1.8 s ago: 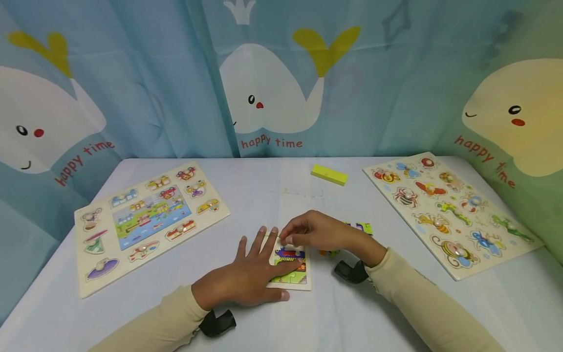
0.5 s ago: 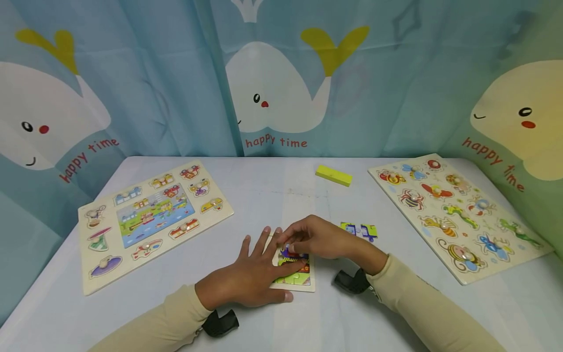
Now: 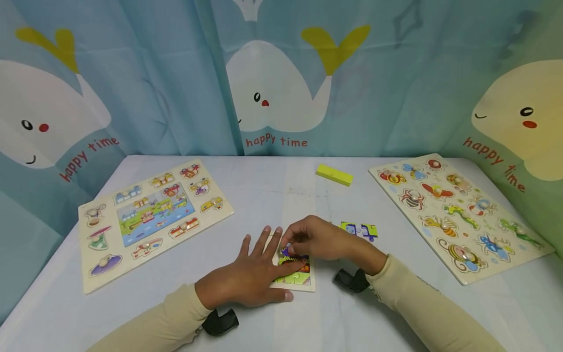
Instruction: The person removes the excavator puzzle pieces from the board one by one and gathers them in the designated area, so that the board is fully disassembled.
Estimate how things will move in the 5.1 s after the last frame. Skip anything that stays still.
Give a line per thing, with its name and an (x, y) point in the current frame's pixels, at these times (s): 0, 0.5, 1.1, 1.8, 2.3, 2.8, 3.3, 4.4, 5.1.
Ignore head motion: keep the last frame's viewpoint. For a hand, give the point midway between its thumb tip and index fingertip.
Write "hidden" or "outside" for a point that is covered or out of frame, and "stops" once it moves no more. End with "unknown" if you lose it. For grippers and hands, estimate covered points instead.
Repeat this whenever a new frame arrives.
purple excavator center puzzle piece: (288, 252) (288, 245) (301, 240) (327, 240) (336, 246) (350, 251) (353, 257) stops
right hand: (297, 251) (297, 243) (310, 239) (337, 235) (347, 241) (360, 243) (357, 239) (321, 227) (304, 240)

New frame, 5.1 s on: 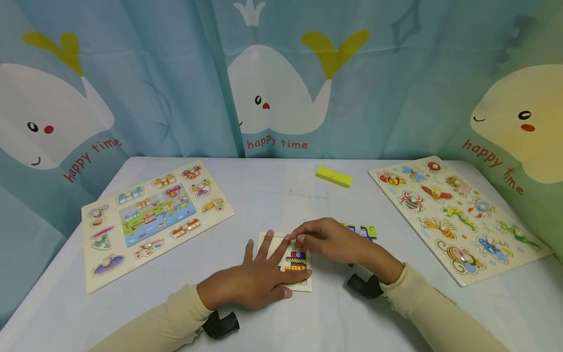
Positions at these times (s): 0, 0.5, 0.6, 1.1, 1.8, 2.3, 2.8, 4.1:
purple and red striped puzzle piece: (297, 258) (298, 259) (297, 259) (299, 259) (301, 257) (306, 247) (320, 246) (369, 247)
right hand: (303, 241) (304, 247) (305, 249) (309, 253) (312, 252) (317, 241) (328, 239) (378, 239)

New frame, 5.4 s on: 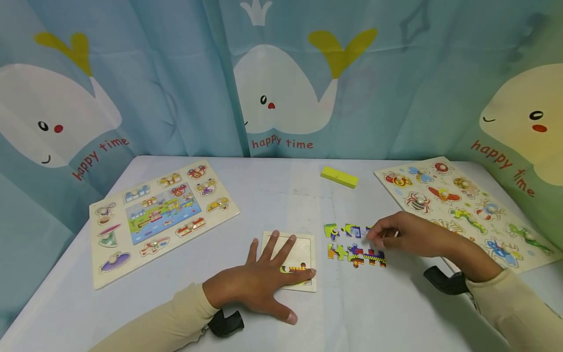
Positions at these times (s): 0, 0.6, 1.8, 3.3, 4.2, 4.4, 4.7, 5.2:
right hand: (383, 243) (362, 235) (315, 242) (286, 260) (283, 267) (283, 268) (283, 268) (283, 258)

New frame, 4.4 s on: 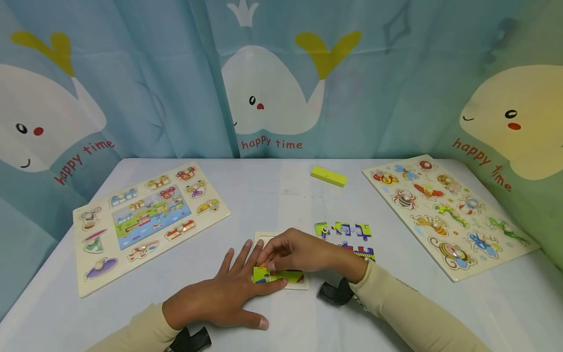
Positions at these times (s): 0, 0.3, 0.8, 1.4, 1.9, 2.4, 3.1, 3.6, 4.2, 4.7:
green puzzle piece with blue corner: (261, 274) (261, 273) (265, 268) (289, 256) (311, 256) (323, 269) (324, 271) stops
right hand: (276, 267) (275, 267) (275, 257) (300, 247) (323, 246) (333, 262) (337, 264) (331, 259) (302, 257) (288, 260)

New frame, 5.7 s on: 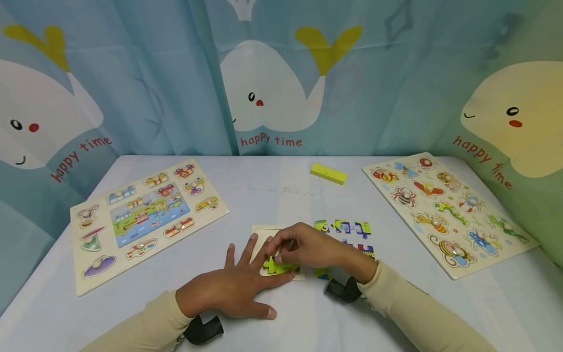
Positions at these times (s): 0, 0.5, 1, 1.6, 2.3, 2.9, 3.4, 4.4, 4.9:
green edge puzzle piece with tabs: (275, 266) (277, 267) (278, 264) (289, 260) (306, 257) (326, 263) (342, 270) stops
right hand: (283, 259) (285, 264) (287, 259) (297, 254) (315, 252) (333, 256) (349, 264) (352, 265) (343, 258)

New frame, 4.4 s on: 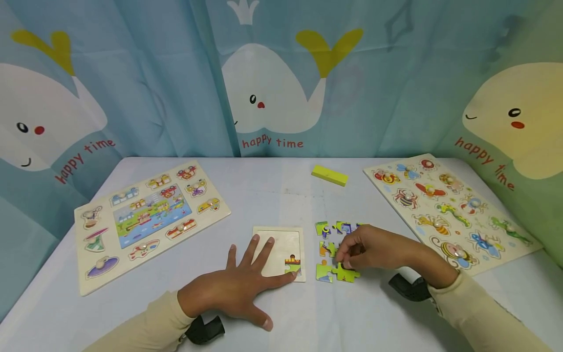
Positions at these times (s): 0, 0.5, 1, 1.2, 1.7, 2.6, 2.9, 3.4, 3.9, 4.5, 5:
green corner puzzle piece with orange stripe: (293, 265) (293, 265) (293, 265) (293, 265) (293, 265) (293, 266) (293, 265) (293, 265) (294, 264) (307, 260) (332, 256)
right hand: (353, 267) (344, 259) (322, 253) (316, 254) (308, 257) (306, 255) (305, 258) (305, 261) (305, 259) (319, 255) (344, 250)

